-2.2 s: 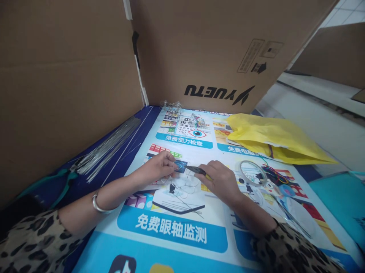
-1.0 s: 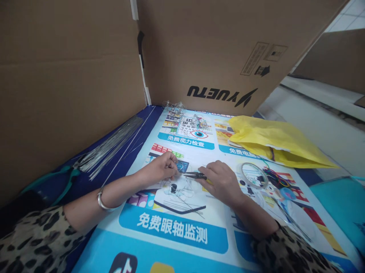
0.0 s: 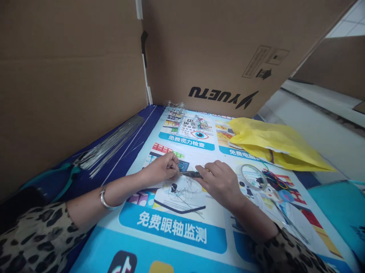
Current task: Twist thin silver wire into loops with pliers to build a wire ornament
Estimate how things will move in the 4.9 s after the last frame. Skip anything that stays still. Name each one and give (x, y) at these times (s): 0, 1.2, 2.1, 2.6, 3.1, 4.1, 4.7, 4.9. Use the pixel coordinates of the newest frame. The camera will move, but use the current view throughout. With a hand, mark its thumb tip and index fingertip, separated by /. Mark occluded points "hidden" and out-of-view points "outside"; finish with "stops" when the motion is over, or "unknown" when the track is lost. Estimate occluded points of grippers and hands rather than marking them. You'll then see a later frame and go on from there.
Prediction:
right hand: (197, 178)/(197, 169) (202, 173)/(196, 167) stops

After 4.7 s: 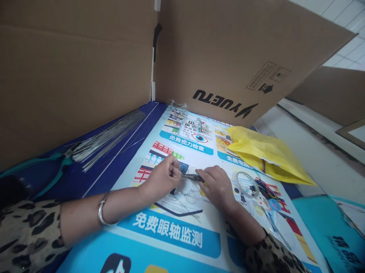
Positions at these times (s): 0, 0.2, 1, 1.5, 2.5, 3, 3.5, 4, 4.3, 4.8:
needle-nose pliers: (196, 177) (196, 177) (202, 174) (203, 175) (203, 176) (204, 175) (207, 175) (207, 177) stops
looped silver wire flower ornament: (184, 193) (184, 192) (185, 188) (185, 186) (185, 187) (185, 188) (186, 190) (188, 187) (187, 189) (192, 188)
left hand: (181, 176)/(179, 170) (181, 176)/(179, 170) (179, 174)/(177, 166) (178, 172)/(177, 166) (179, 171)/(178, 163) (178, 174)/(180, 164) (181, 177)/(187, 167) (193, 170)/(191, 172) (191, 172)/(190, 175) (187, 169)/(186, 171)
right hand: (200, 179)/(196, 171) (200, 179)/(196, 172) (205, 176)/(202, 169) (206, 176)/(203, 169) (207, 176)/(204, 171) (208, 176)/(205, 170) (215, 174)/(212, 172) (216, 174)/(213, 176) (215, 175)/(212, 176) (218, 174)/(217, 178)

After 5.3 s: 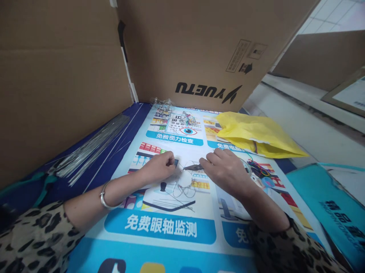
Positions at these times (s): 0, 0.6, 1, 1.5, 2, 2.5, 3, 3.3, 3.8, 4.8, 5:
needle-nose pliers: (197, 168) (194, 167) (193, 167) (194, 170) (192, 175) (192, 175) (191, 173) (191, 174) stops
looped silver wire flower ornament: (183, 182) (182, 181) (182, 181) (179, 183) (178, 187) stops
left hand: (172, 167)/(171, 168) (174, 166)/(177, 167) (179, 169)/(178, 170) (175, 168)/(174, 171) (172, 170)/(172, 173) (171, 170)/(171, 173) (174, 171)/(172, 174) (171, 172)/(175, 173) (172, 174)/(178, 174) (170, 174)/(174, 177) (170, 174)/(172, 178)
right hand: (206, 162)/(207, 166) (203, 164)/(201, 166) (200, 165)/(199, 166) (199, 170)/(198, 168) (199, 171)/(199, 174) (199, 170)/(199, 173) (199, 173)/(197, 172) (198, 174)/(197, 174) stops

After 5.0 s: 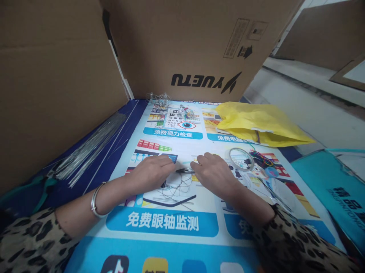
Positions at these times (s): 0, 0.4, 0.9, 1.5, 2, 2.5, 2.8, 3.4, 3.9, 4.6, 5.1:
left hand: (168, 170)/(171, 174) (167, 166)/(168, 169) (168, 168)/(168, 171) (169, 169)/(168, 172) (168, 169)/(168, 172) (168, 169)/(168, 172) (168, 169)/(168, 172) (168, 168)/(168, 171) (168, 166)/(168, 168) (168, 167)/(168, 170) (168, 165)/(168, 167)

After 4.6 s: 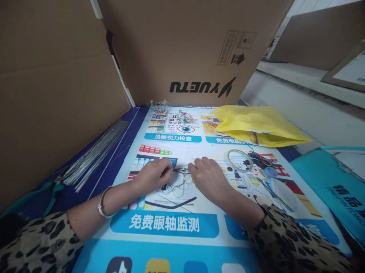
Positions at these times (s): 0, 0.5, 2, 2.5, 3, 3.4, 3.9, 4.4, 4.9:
needle-nose pliers: (186, 171) (187, 170) (194, 162) (193, 163) (192, 165) (192, 166) (195, 173) (192, 184) (194, 172)
looped silver wire flower ornament: (177, 183) (177, 183) (171, 179) stops
short silver wire piece: hidden hidden hidden hidden hidden hidden hidden (179, 188) (178, 177)
left hand: (169, 170)/(168, 173) (169, 168)/(169, 170) (168, 212)/(178, 210) (162, 210)/(170, 210) (161, 215)/(171, 215) (167, 216)/(172, 217) (160, 207)/(171, 209) (158, 199)/(172, 197) (163, 184)/(169, 184)
right hand: (196, 171)/(194, 172) (196, 170)/(194, 171) (195, 164)/(191, 161) (193, 166)/(190, 162) (193, 167)/(190, 163) (193, 167)/(189, 165) (186, 178)/(190, 183) (183, 190)/(193, 195) (185, 176)/(184, 180)

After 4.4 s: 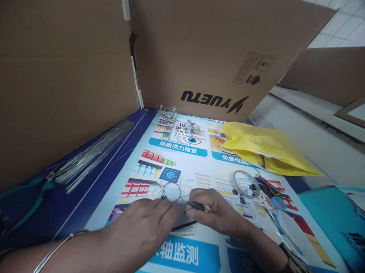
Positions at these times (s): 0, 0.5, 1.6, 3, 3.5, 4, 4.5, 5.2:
needle-nose pliers: (199, 206) (202, 192) (196, 166) (196, 160) (198, 156) stops
short silver wire piece: (182, 208) (183, 194) (188, 170) (184, 162) stops
left hand: (158, 218)/(174, 217) (166, 200)/(171, 201) (179, 171)/(179, 173) (176, 161)/(179, 164) (182, 163)/(180, 163) (185, 162)/(180, 161) stops
right hand: (189, 212)/(198, 220) (192, 195)/(189, 199) (194, 173)/(191, 174) (189, 167)/(190, 167) (189, 164)/(191, 162) stops

